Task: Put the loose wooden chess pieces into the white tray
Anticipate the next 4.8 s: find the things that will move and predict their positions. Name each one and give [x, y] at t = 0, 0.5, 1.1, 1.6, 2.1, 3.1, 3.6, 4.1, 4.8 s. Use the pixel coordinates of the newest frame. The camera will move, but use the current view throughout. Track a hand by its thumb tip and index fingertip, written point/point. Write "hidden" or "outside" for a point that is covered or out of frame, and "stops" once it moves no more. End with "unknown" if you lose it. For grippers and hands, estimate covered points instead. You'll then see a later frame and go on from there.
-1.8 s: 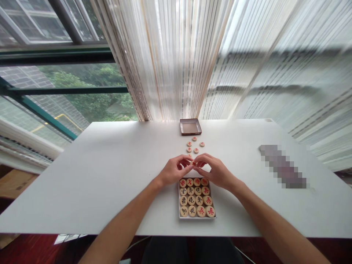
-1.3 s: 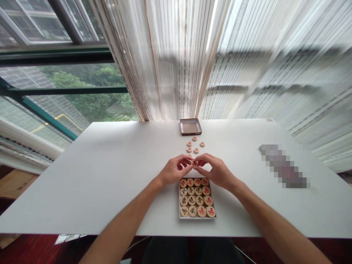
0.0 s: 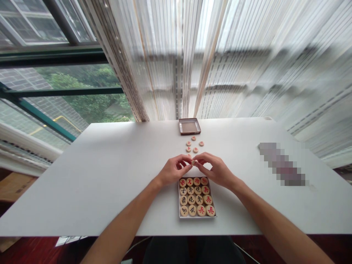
round wooden chess piece with red character: [194, 162] [199, 158] [199, 161] [198, 167] [200, 180] [199, 199] stops
left hand: [193, 166]/[194, 162] [193, 166]/[193, 161] [193, 165]/[193, 161] [192, 165]/[193, 162] [191, 165]/[193, 162] [191, 165]/[192, 163] [191, 165]/[192, 163] [187, 162]/[190, 159] [186, 161]/[189, 159]
right hand: [197, 164]/[193, 161] [201, 163]/[196, 157] [199, 164]/[196, 162] [200, 169]/[197, 169] [201, 180]/[199, 182] [199, 199]/[196, 202] [196, 194]/[196, 195] [201, 160]/[196, 155] [204, 156]/[199, 152]

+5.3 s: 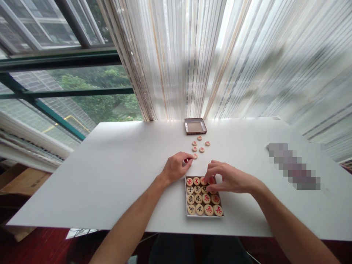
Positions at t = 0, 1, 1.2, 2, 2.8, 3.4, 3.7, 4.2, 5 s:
round wooden chess piece with red character: [206, 199] [199, 208] stops
round wooden chess piece with red character: [195, 156] [195, 156] [195, 156] [195, 156] [194, 159] [197, 160] [199, 159] stops
left hand: [191, 160]/[194, 158] [190, 160]/[193, 159] [190, 161]/[193, 158] [189, 158]/[196, 152] [195, 163]/[196, 161] [199, 164]/[196, 158] stops
right hand: [208, 189]/[206, 186] [201, 211]/[199, 209] [201, 206]/[199, 206] [211, 153]/[207, 152] [207, 159]/[203, 159] [203, 164]/[200, 160] [204, 163]/[201, 159] [203, 165]/[201, 159] [202, 167]/[200, 158]

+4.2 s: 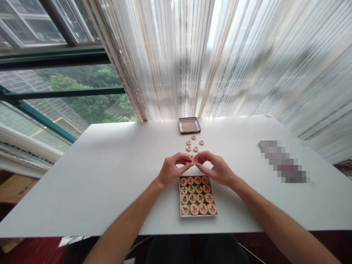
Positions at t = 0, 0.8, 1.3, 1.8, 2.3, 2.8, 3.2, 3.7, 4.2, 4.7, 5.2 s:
round wooden chess piece with red character: [194, 160] [196, 160] [197, 159] [196, 160] [197, 163] [197, 178] [188, 191] [184, 192] [185, 199] [186, 208] [186, 210]
left hand: [194, 165]/[192, 159] [194, 165]/[192, 159] [188, 159]/[189, 157] [188, 161]/[189, 160] [188, 162]/[189, 161] [188, 164]/[190, 163] [189, 163]/[190, 162] [192, 167]/[191, 169] stops
right hand: [198, 165]/[195, 159] [197, 166]/[194, 158] [198, 166]/[196, 156] [198, 166]/[196, 160] [198, 167]/[197, 163] [195, 178]/[196, 179] [189, 196]/[187, 195] [189, 195]/[181, 192] [191, 202]/[187, 204] [190, 207]/[185, 209] [191, 195]/[186, 195]

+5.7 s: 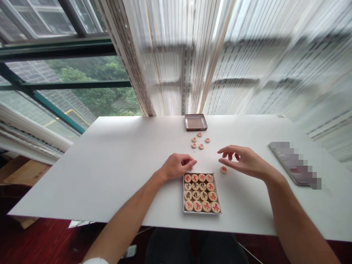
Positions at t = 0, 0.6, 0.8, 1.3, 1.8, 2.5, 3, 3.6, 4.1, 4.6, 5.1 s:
round wooden chess piece with red character: [224, 169] [214, 160] [209, 156] [200, 160] [199, 159] [199, 158] [200, 157] [199, 156] [200, 157] [206, 156] [203, 160]
left hand: [196, 162]/[194, 166] [196, 161]/[195, 165] [196, 160]/[195, 163] [200, 163]/[198, 158] [199, 162]/[198, 157] [199, 163]/[198, 155] [198, 161]/[199, 154] [199, 161]/[199, 154] [199, 162]/[199, 156] [195, 160]/[196, 160] [196, 166]/[197, 167]
right hand: [222, 161]/[219, 156] [216, 163]/[214, 161] [210, 162]/[208, 156] [201, 164]/[201, 159] [201, 165]/[200, 159] [202, 163]/[200, 158] [202, 162]/[200, 157] [202, 162]/[200, 156] [202, 161]/[200, 156] [206, 158]/[204, 155] [203, 162]/[202, 159]

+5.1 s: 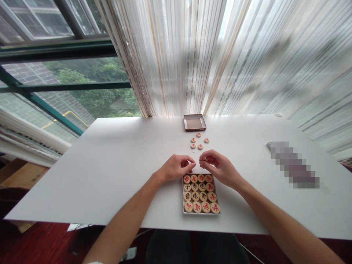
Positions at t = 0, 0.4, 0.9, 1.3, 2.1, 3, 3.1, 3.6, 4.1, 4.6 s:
round wooden chess piece with red character: [202, 161] [198, 166] [192, 187] [188, 195] stops
round wooden chess piece with red character: [193, 139] [193, 139] [193, 139] [193, 139] [193, 139] [193, 139] [193, 139] [193, 139] [193, 139] [198, 156]
left hand: [195, 166]/[196, 167] [196, 167]/[196, 167] [195, 166]/[196, 167] [195, 166]/[196, 167] [194, 167]/[195, 167] [194, 161]/[195, 163] [194, 160]/[195, 161] [190, 156]/[192, 155] [188, 154]/[190, 154] [194, 157]/[194, 153]
right hand: [202, 162]/[201, 159] [201, 168]/[196, 166] [195, 190]/[191, 191] [193, 195]/[189, 198] [189, 194]/[188, 197] [199, 176]/[194, 176] [204, 165]/[199, 164] [203, 142]/[198, 141] [192, 138]/[192, 137] [199, 159]/[198, 155]

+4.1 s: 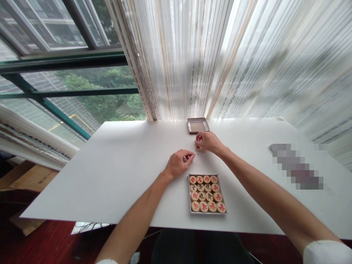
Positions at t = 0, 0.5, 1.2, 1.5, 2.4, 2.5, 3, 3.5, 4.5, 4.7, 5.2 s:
round wooden chess piece with red character: [198, 142] [204, 157] [203, 161] [206, 159] [205, 158] [204, 157] stops
left hand: [194, 157]/[195, 156] [199, 159]/[199, 155] [201, 162]/[201, 158] [197, 180]/[200, 164] [201, 171]/[200, 167] [199, 163]/[199, 162] [202, 163]/[202, 157] stops
right hand: [197, 141]/[197, 140] [204, 161]/[204, 158] [204, 166]/[202, 162] [207, 163]/[205, 159] [205, 162]/[204, 156] [205, 162]/[205, 155] [204, 164]/[204, 157] stops

